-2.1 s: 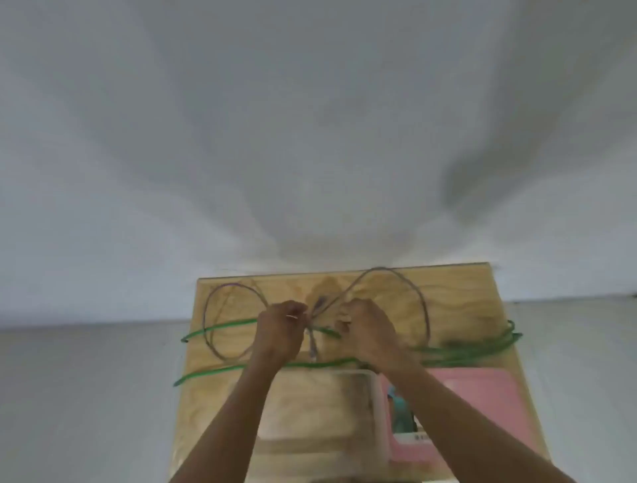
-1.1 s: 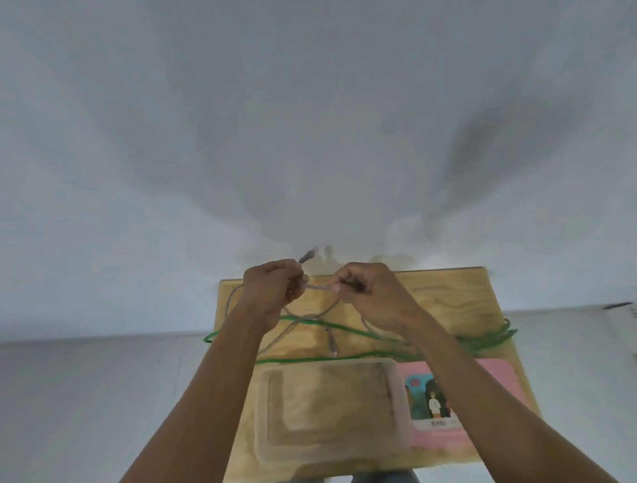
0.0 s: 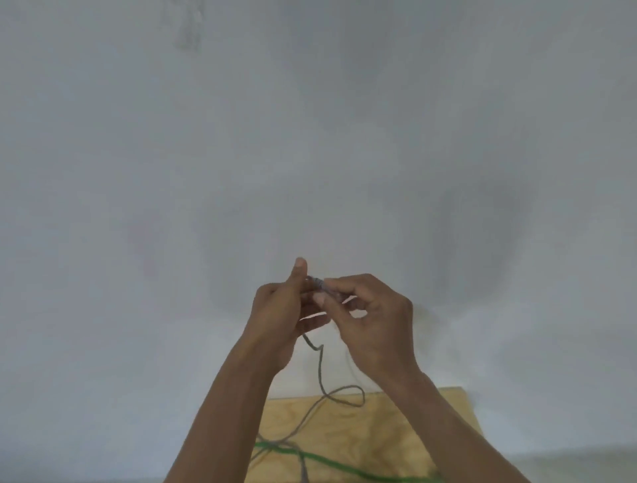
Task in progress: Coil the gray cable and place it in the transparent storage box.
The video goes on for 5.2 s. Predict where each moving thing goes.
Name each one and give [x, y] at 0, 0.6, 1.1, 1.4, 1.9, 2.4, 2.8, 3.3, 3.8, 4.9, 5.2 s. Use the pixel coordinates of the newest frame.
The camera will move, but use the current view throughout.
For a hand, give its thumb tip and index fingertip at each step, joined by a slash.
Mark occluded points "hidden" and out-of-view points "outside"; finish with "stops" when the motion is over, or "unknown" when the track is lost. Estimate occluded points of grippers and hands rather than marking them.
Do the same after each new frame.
gray cable: [318, 347] [298, 318] [284, 272] [286, 274] [283, 294] [303, 306] [288, 264] [284, 271] [313, 294] [286, 288] [293, 283]
left hand: [308, 261]/[329, 288] [332, 246]/[349, 260] [279, 243]/[291, 227] [275, 238]/[286, 222] [283, 272]/[298, 272] [310, 284]/[330, 296] [289, 235]/[307, 226] [280, 236]/[311, 267] [310, 255]/[327, 294] [276, 244]/[306, 299] [291, 231]/[309, 294]
right hand: [319, 296]/[322, 284] [303, 270]/[300, 311] [277, 288]/[280, 307] [294, 287]/[288, 282] [286, 290]/[274, 285] [290, 249]/[299, 245] [282, 290]/[272, 314] [284, 281]/[279, 276] [309, 235]/[314, 227] [291, 265]/[283, 236] [290, 221]/[307, 268]

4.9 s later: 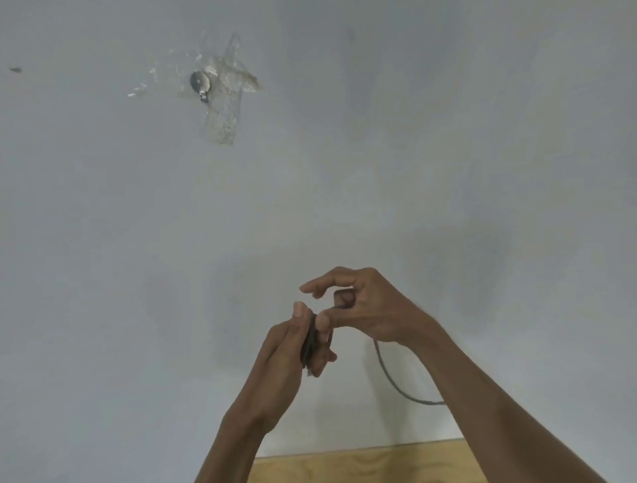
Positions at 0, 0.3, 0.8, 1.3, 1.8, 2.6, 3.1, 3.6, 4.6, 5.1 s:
gray cable: [309, 341] [315, 336] [332, 346] [307, 319] [279, 313] [331, 338] [302, 324] [323, 350] [309, 309] [310, 325]
left hand: [300, 301]/[327, 351] [313, 290]/[331, 347] [326, 300]/[350, 326] [307, 297]/[330, 290] [271, 286]/[291, 281] [315, 299]/[358, 318] [292, 284]/[334, 306] [300, 292]/[355, 339] [269, 266]/[338, 281] [300, 282]/[339, 307]
right hand: [312, 319]/[303, 291] [312, 281]/[325, 320] [312, 283]/[331, 317] [318, 333]/[313, 356] [309, 365]/[297, 354] [327, 319]/[327, 335] [319, 346]/[314, 352] [325, 302]/[330, 309] [316, 363]/[301, 345] [324, 353]/[312, 355]

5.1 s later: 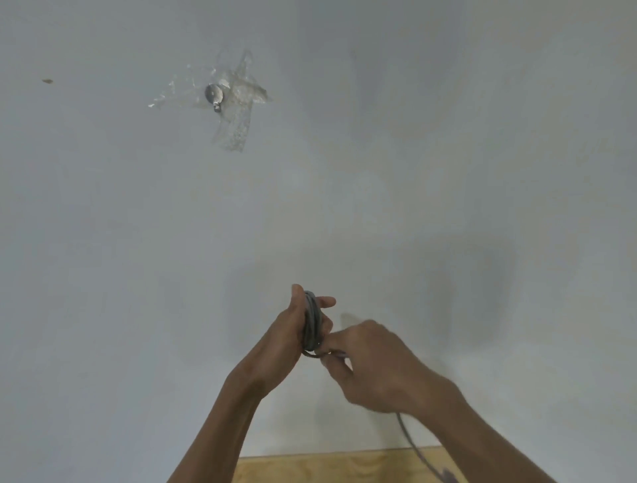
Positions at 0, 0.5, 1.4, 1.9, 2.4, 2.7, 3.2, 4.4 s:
gray cable: [312, 323] [334, 345] [314, 324] [314, 319] [280, 307] [301, 340] [305, 329] [299, 332]
left hand: [303, 281]/[340, 307] [312, 299]/[368, 349] [316, 291]/[324, 332] [299, 276]/[340, 313] [267, 276]/[298, 301] [280, 285]/[332, 340] [278, 272]/[314, 321] [263, 277]/[267, 334]
right hand: [325, 349]/[313, 352] [329, 303]/[335, 301] [333, 284]/[323, 297] [319, 326]/[319, 345] [294, 333]/[279, 332] [300, 302]/[310, 303] [290, 290]/[309, 300] [302, 306]/[293, 307]

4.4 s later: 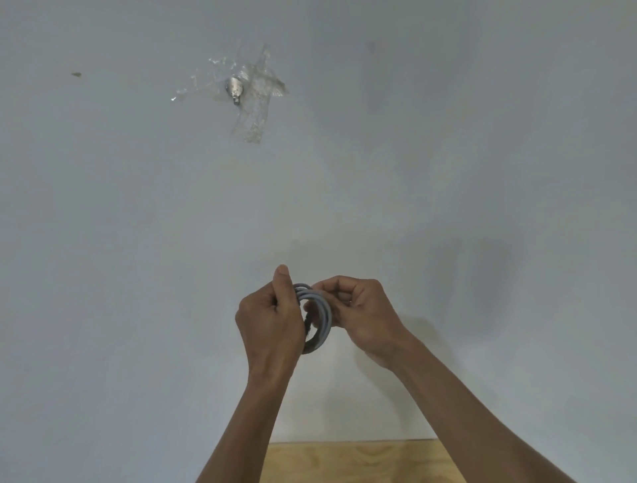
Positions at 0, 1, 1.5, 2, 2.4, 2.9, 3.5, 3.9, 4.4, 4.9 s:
gray cable: [313, 319] [299, 319] [294, 326] [292, 344] [284, 371] [259, 394] [304, 451] outside outside outside
left hand: [279, 265]/[282, 319] [262, 269]/[288, 301] [254, 283]/[284, 315] [257, 298]/[283, 335] [256, 318]/[271, 368] [222, 340]/[239, 388] [286, 423]/[299, 434] outside outside outside
right hand: [316, 295]/[307, 295] [300, 332]/[302, 297] [295, 339]/[301, 310] [297, 343]/[292, 332] [285, 362]/[274, 348] [254, 402]/[257, 371] [313, 457]/[319, 427] outside outside outside

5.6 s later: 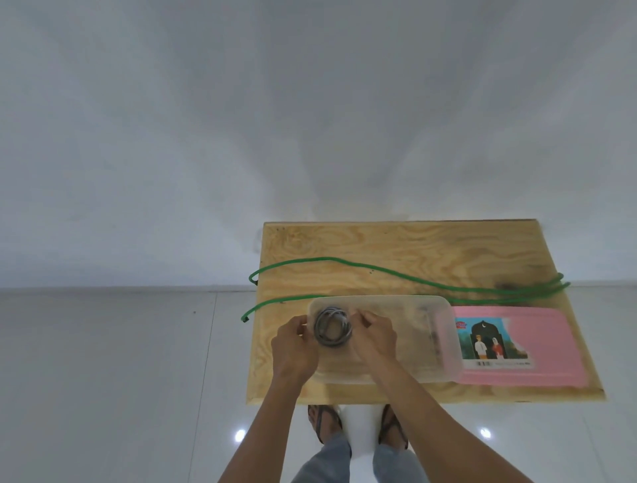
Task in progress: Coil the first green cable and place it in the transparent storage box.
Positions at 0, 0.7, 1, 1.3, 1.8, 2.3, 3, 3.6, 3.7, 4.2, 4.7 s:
green cable with black plugs: [403, 276] [403, 276] [403, 276] [403, 276] [390, 276] [399, 250] [412, 121] [423, 76] [437, 87] [455, 80] outside
left hand: [307, 325]/[309, 316] [302, 313]/[297, 301] [305, 277]/[300, 266] [306, 260]/[298, 251] [287, 267]/[292, 258] [290, 246]/[293, 241] [293, 96]/[317, 119] outside outside outside outside
right hand: [357, 309]/[353, 315] [367, 302]/[363, 313] [365, 272]/[363, 265] [357, 254]/[354, 249] [336, 261]/[329, 251] [326, 231]/[326, 230] outside [437, 22]/outside [430, 45]/outside [471, 16]/[457, 55] outside

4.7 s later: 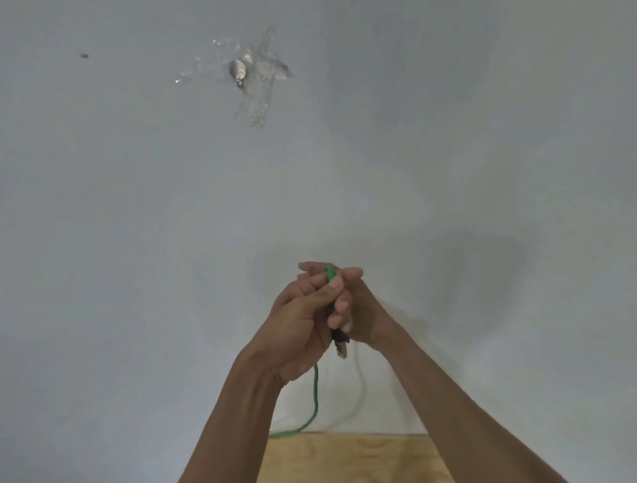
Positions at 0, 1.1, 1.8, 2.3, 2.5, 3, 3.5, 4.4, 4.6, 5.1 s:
green cable with black plugs: [329, 309] [336, 284] [352, 288] [325, 287] [320, 290] [336, 299] [346, 290] [312, 274] [315, 286] [335, 299]
left hand: [342, 279]/[364, 278] [317, 269]/[326, 297] [349, 249]/[370, 262] [315, 232]/[341, 241] [311, 243]/[337, 258] [333, 259]/[364, 292] [343, 248]/[372, 282] [310, 240]/[327, 240] [317, 258]/[332, 264] [316, 258]/[361, 294]
right hand: [325, 280]/[302, 287] [328, 291]/[331, 279] [354, 282]/[351, 294] [336, 327]/[328, 307] [345, 313]/[328, 297] [347, 268]/[352, 259] [352, 255]/[340, 255] [327, 321]/[319, 321] [335, 302]/[322, 294] [328, 276]/[336, 264]

